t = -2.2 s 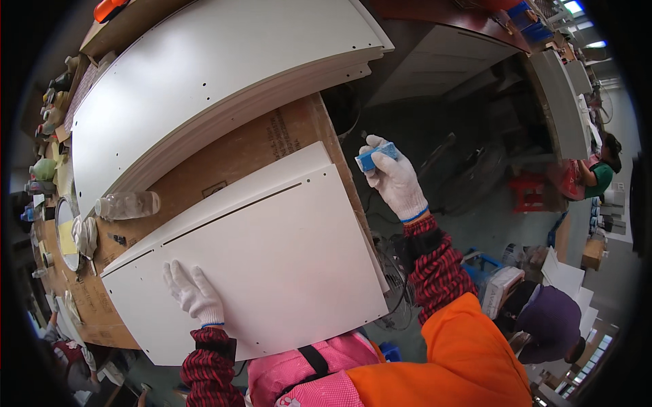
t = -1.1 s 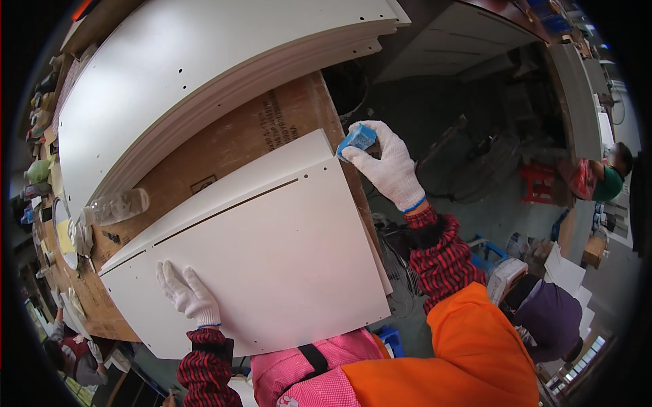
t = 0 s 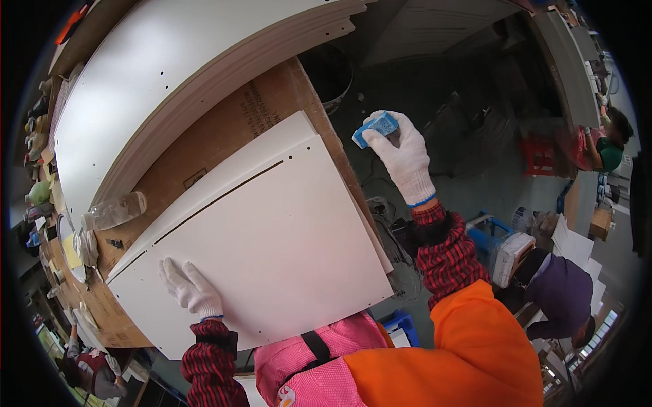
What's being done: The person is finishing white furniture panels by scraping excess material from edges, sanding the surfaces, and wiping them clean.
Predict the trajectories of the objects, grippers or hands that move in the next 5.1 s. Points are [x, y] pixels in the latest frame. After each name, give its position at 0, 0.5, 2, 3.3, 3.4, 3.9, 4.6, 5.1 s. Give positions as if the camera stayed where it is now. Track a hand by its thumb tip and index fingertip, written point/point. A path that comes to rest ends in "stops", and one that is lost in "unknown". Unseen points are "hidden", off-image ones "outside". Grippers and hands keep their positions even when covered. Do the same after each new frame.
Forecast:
small blue block: [375, 129] [415, 240] [125, 347] [129, 364] [129, 358] [125, 321] [142, 327] [130, 341]
white panel with groove and drilled holes: [257, 252] [257, 252] [257, 252] [257, 252] [257, 252] [257, 252] [239, 253] [223, 256]
left hand: [185, 266]/[166, 260] [180, 258]/[161, 253] [125, 349]/[125, 334] [127, 361]/[124, 353] [126, 356]/[125, 347] [125, 319]/[126, 310] [145, 320]/[150, 316] [129, 332]/[133, 327]
right hand: [366, 132]/[372, 117] [408, 248]/[412, 228] [302, 194]/[318, 162] [149, 337]/[135, 321] [173, 378]/[167, 367] [182, 346]/[167, 333] [408, 249]/[417, 241] [400, 254]/[406, 246]

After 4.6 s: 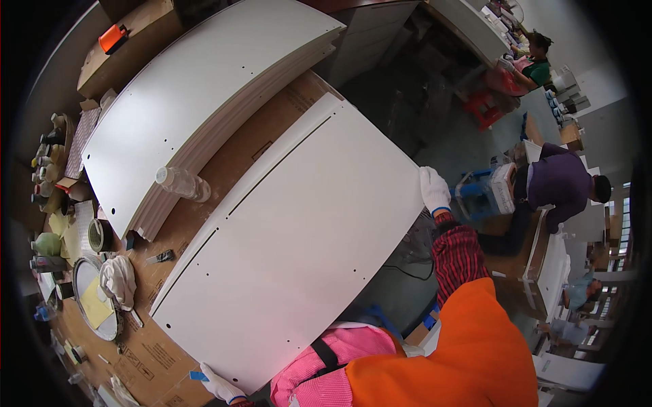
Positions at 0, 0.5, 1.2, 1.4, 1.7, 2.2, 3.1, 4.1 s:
small blue block: [199, 375] [185, 393] [37, 234] [43, 205] [67, 194] [55, 232] [104, 328] [105, 327]
white panel with groove and drilled holes: [290, 249] [274, 252] [197, 80] [186, 77] [200, 78] [187, 82] stops
white wiping cloth: [117, 281] [117, 281] [117, 281] [117, 281] [117, 281] [117, 281] [113, 289] [237, 209]
left hand: [201, 364]/[205, 361] [184, 381]/[187, 377] [47, 227]/[55, 231] [50, 195]/[56, 205] [74, 190]/[79, 196] [73, 224]/[78, 237] [112, 323]/[106, 324] [222, 375]/[210, 361]
right hand: [424, 168]/[427, 167] [421, 179]/[422, 179] [356, 7]/[365, 22] [336, 1]/[347, 11] outside/[337, 9] [248, 52]/[244, 54] [110, 295]/[92, 273] [229, 240]/[223, 211]

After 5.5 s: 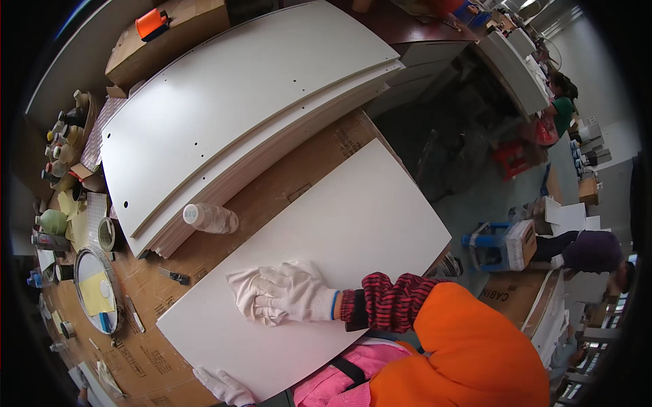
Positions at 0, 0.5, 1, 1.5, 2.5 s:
white wiping cloth: [260, 292] [399, 181] [283, 386] [389, 247] [218, 307]
left hand: [218, 371]/[196, 367] [213, 371]/[194, 366] [203, 370]/[192, 361] [203, 374]/[188, 365] outside
right hand: [280, 303]/[265, 282] [398, 202]/[405, 177] [276, 389]/[267, 384] [383, 271]/[392, 251] [225, 318]/[217, 298]

